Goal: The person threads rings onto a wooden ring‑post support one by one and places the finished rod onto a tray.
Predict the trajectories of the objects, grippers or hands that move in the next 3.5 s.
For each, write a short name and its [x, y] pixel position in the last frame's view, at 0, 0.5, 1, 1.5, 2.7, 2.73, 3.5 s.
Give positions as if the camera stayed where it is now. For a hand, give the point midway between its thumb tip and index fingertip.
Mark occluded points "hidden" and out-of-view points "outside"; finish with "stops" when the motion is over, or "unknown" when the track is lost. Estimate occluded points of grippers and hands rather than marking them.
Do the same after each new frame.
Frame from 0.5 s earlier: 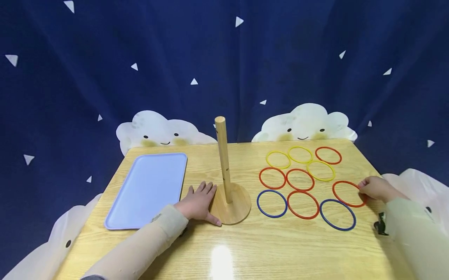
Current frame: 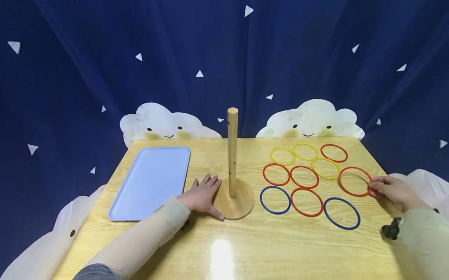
red plastic ring: hidden [341, 146] [284, 120] [239, 118] [236, 188] [237, 188] [231, 196]

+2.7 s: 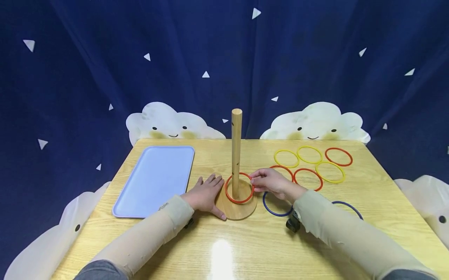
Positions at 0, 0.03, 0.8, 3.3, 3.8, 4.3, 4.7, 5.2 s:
red plastic ring: [239, 188] [240, 188] [234, 197] stops
blue plastic ring: [345, 217] [345, 217] [345, 217] [345, 217] [350, 219] [342, 193] [317, 149] [279, 130]

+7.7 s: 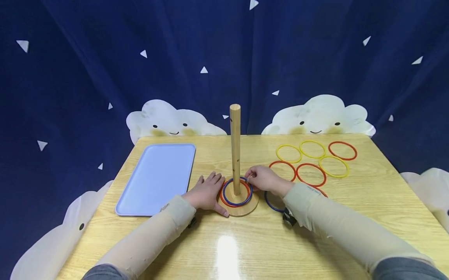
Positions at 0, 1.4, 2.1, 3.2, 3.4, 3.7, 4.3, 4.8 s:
red plastic ring: [313, 199] [313, 199] [313, 199] [317, 207] [317, 205] [310, 200] [279, 164] [253, 109]
right hand: [248, 180] [327, 169] [329, 188] [326, 199] [326, 199] [324, 194] [297, 160] [275, 109]

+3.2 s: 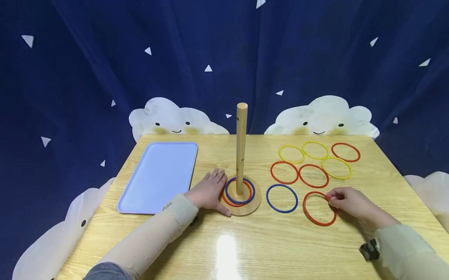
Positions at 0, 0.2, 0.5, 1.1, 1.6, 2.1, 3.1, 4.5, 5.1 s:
red plastic ring: [320, 208] [320, 206] [313, 201] [284, 165] [260, 109] [243, 132] [241, 188] stops
right hand: [329, 200] [329, 200] [327, 195] [301, 161] [281, 109] [262, 129] [254, 179] [274, 179] [295, 175]

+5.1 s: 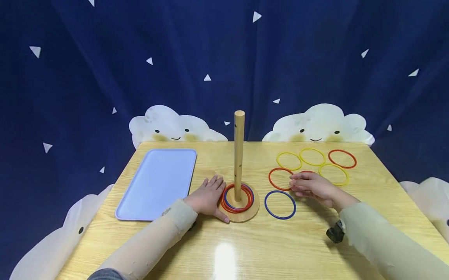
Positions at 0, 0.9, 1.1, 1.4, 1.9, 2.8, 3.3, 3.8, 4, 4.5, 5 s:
blue plastic ring: [280, 205] [281, 204] [282, 206] [285, 202] [288, 178] [260, 100] [239, 131] [239, 163] [237, 173] [239, 190] [241, 193]
right hand: [292, 181] [293, 199] [295, 200] [295, 199] [296, 172] [280, 99] [258, 126] [254, 156] [251, 167] [252, 181] [252, 184]

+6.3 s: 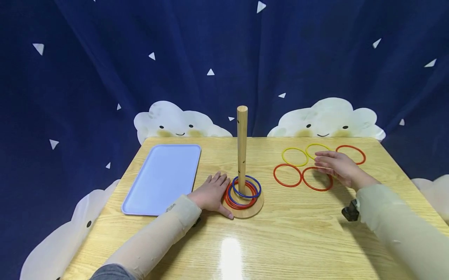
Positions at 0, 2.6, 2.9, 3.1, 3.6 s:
yellow plastic ring: hidden hidden hidden [336, 149] [294, 112]

